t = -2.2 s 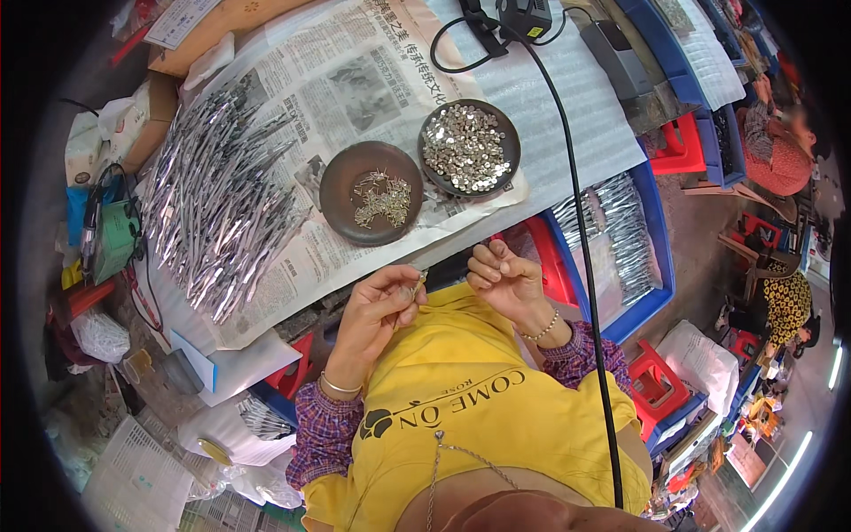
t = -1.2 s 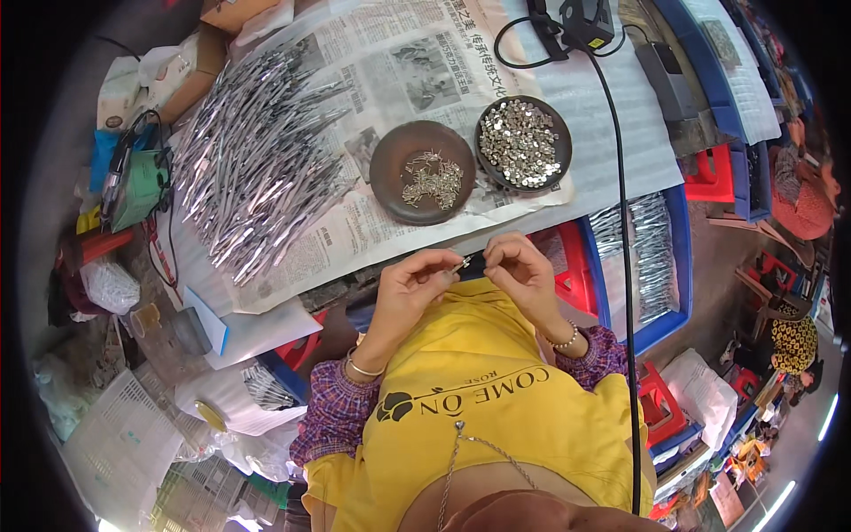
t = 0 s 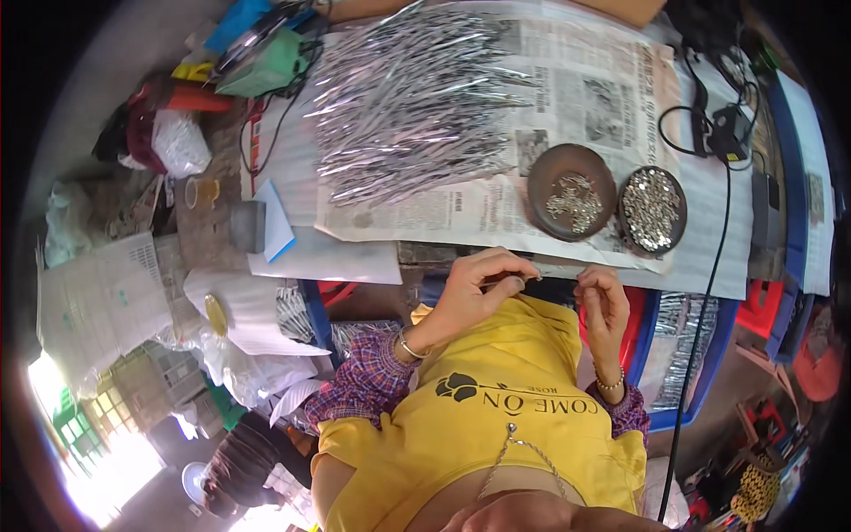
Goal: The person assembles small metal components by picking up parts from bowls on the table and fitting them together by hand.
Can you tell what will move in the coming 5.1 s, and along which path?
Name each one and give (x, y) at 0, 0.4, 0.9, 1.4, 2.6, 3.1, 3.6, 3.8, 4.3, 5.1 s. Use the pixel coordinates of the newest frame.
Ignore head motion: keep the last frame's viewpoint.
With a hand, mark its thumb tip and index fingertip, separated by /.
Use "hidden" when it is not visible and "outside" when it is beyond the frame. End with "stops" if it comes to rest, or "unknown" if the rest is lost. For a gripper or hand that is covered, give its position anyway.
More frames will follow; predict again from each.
thin silver metal strip: (531, 278) (339, 252) (342, 256) (499, 261) (544, 279) (542, 276) (539, 278) (541, 277) (539, 280) (532, 266)
left hand: (515, 282)/(530, 271) (347, 254)/(346, 251) (341, 258)/(339, 256) (492, 275)/(499, 257) (522, 283)/(535, 273) (523, 284)/(536, 272) (524, 285)/(533, 273) (525, 286)/(534, 272) (527, 286)/(537, 273) (526, 269)/(529, 261)
right hand: (587, 288)/(584, 286) (561, 292)/(552, 292) (533, 294)/(521, 286) (530, 287)/(528, 277) (538, 287)/(545, 278) (544, 285)/(546, 274) (554, 279)/(553, 271) (551, 281)/(550, 274) (545, 283)/(541, 284) (541, 267)/(528, 279)

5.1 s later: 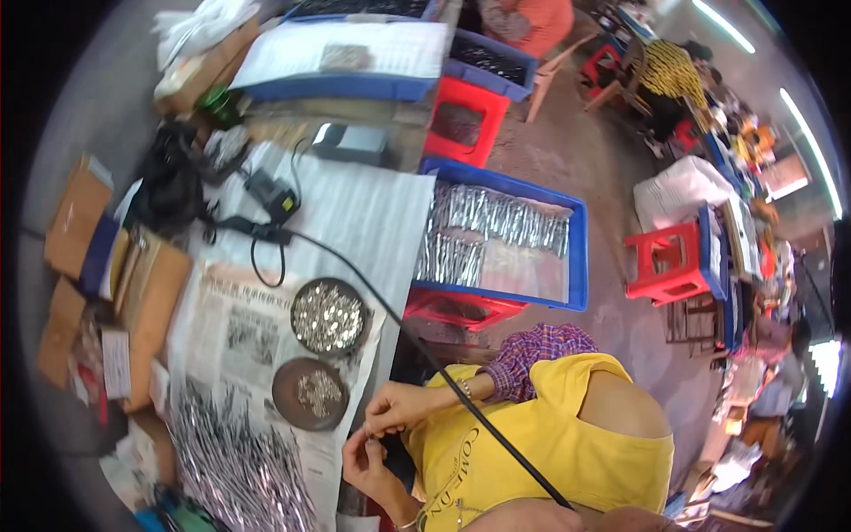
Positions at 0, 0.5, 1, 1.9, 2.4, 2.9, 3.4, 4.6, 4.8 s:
thin silver metal strip: (368, 434) (367, 417) (375, 411) (480, 267) hidden hidden hidden hidden hidden
thin silver metal strip: hidden hidden hidden hidden hidden hidden (295, 454) (377, 410) (381, 397)
left hand: (371, 438)/(366, 432) (365, 427)/(356, 418) (379, 423)/(368, 413) (394, 427)/(390, 416) (382, 446)/(374, 438) (306, 447)/(299, 442) (296, 458)/(292, 454) (350, 420)/(341, 405) (333, 398)/(319, 382)
right hand: (367, 430)/(380, 438) (373, 416)/(371, 418) (380, 409)/(375, 408) (484, 262)/(480, 255) (483, 253)/(475, 240) (410, 390)/(400, 396) (406, 405)/(395, 412) (389, 417)/(380, 418) (394, 406)/(380, 407)

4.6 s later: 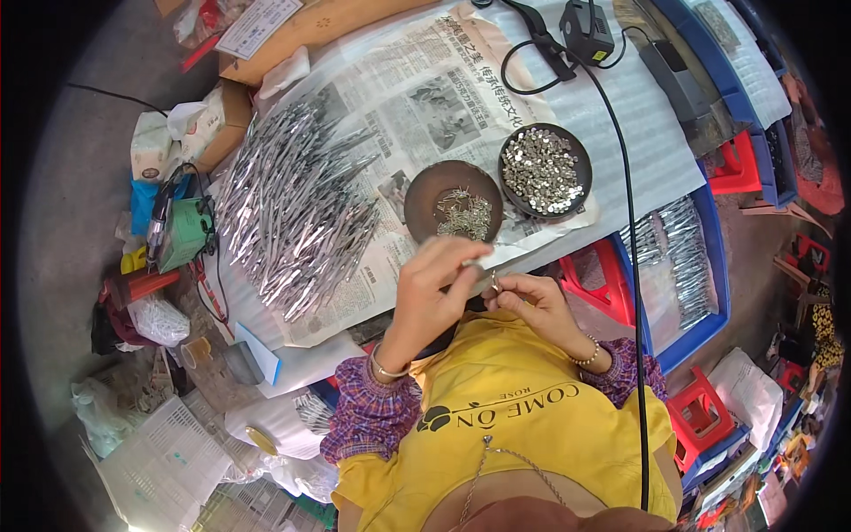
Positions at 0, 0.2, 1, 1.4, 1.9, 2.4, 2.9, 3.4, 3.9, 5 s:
thin silver metal strip: (495, 282) (507, 276) (501, 268) (498, 274) (492, 273) (492, 278) (491, 281) (474, 281) (475, 267) (486, 273)
tiny metal spring pin: hidden hidden (464, 235) (492, 266) hidden hidden hidden hidden hidden hidden
small silver metal cap: hidden hidden hidden hidden hidden hidden hidden hidden (573, 195) (512, 276)
left hand: (474, 271)/(485, 252) (474, 235)/(482, 210) (454, 241)/(456, 231) (477, 269)/(482, 262) (477, 272)/(474, 262) (480, 277)/(476, 257) (482, 275)/(478, 257) (466, 275)/(470, 270) (475, 275)/(470, 261) (486, 283)/(486, 261)
right hand: (500, 299)/(487, 291) (510, 295)/(495, 281) (510, 288)/(493, 276) (507, 287)/(492, 272) (507, 286)/(498, 268) (506, 292)/(488, 279) (505, 296)/(486, 290) (527, 272)/(517, 257) (584, 216)/(583, 195) (519, 278)/(515, 270)

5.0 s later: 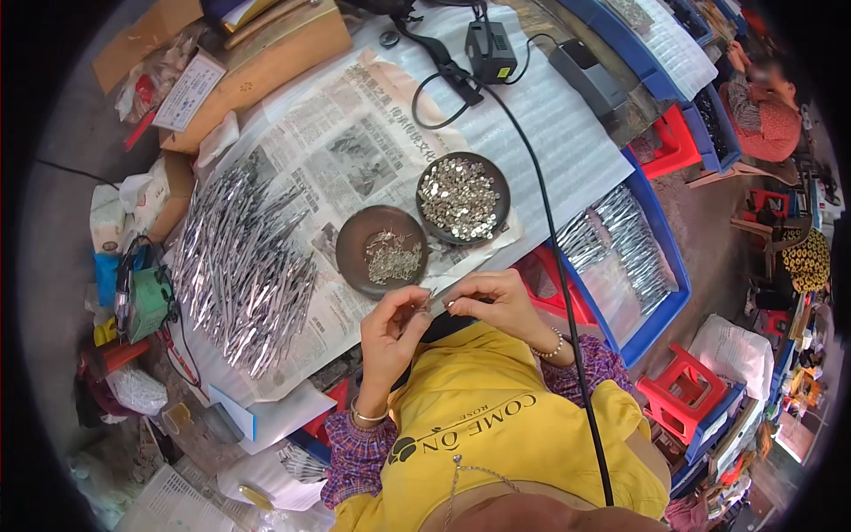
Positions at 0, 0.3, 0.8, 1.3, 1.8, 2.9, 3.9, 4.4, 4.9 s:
thin silver metal strip: (424, 306) (434, 309) (445, 307) (440, 307) (442, 306) (434, 313) (440, 308) (443, 307) (459, 310)
left hand: (426, 315)/(422, 294) (434, 318)/(436, 297) (439, 322)/(442, 302) (437, 319)/(438, 302) (436, 318)/(438, 300) (434, 320)/(436, 302) (438, 319)/(440, 304) (440, 320)/(438, 300) (444, 330)/(441, 303)
right hand: (456, 304)/(451, 298) (452, 311)/(447, 304) (452, 309)/(448, 302) (451, 303)/(446, 297) (449, 307)/(445, 298) (490, 254)/(485, 281) (455, 301)/(454, 295) (455, 302)/(450, 308) (469, 303)/(461, 300)

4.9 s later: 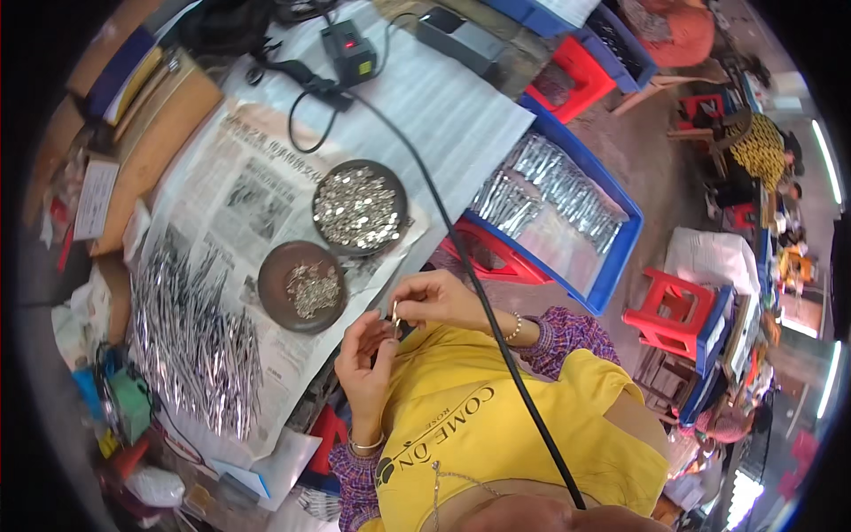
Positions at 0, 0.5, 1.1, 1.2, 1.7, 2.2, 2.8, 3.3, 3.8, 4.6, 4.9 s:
thin silver metal strip: (396, 317) (540, 214) hidden hidden hidden hidden hidden hidden hidden hidden hidden
thin silver metal strip: hidden hidden hidden hidden hidden (242, 417) (314, 387) (351, 328) (362, 324) (368, 314) (363, 317)
tiny metal spring pin: hidden hidden hidden hidden hidden hidden hidden hidden (317, 295) (329, 322) (349, 323)
left hand: (389, 341)/(376, 315) (395, 341)/(394, 323) (395, 349)/(393, 329) (372, 363)/(368, 346) (246, 431)/(233, 425) (242, 436)/(233, 432) (299, 398)/(292, 392) (305, 315)/(296, 296) (315, 302)/(311, 298) (327, 326)/(322, 325) (346, 329)/(342, 323)
right hand: (402, 307)/(395, 306) (558, 202)/(550, 205) (534, 208)/(526, 207) (500, 218)/(493, 219) (393, 346)/(386, 344) (390, 356)/(381, 355) (348, 386)/(325, 376) (371, 340)/(356, 343) (378, 334)/(363, 336) (382, 323)/(366, 321) (381, 324)/(365, 314)

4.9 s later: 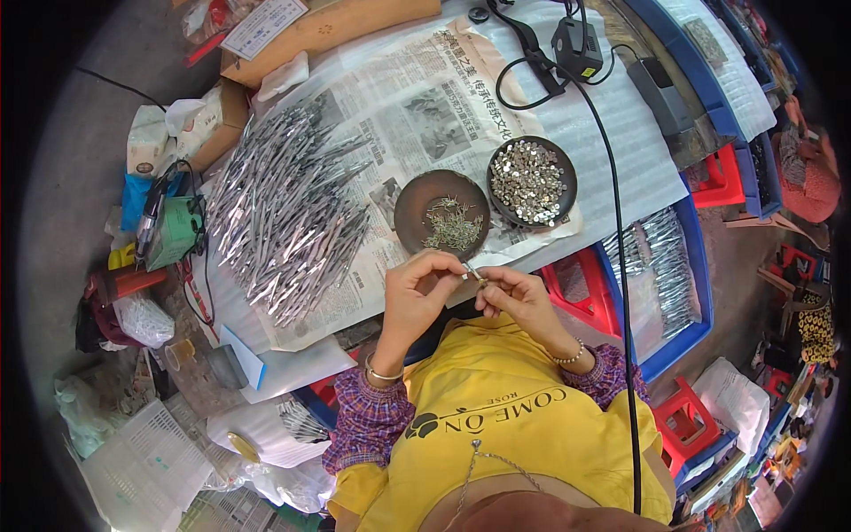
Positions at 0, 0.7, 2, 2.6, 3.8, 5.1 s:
small silver metal cap: hidden hidden hidden hidden (522, 249) (488, 274)
left hand: (457, 278)/(459, 270) (457, 278)/(451, 269) (460, 286)/(447, 275) (456, 283)/(459, 274) (459, 289)/(456, 273) (473, 293)/(479, 277)
right hand: (486, 291)/(474, 274) (486, 293)/(477, 274) (482, 304)/(466, 294) (479, 302)/(462, 290) (529, 258)/(528, 247) (489, 282)/(486, 274)

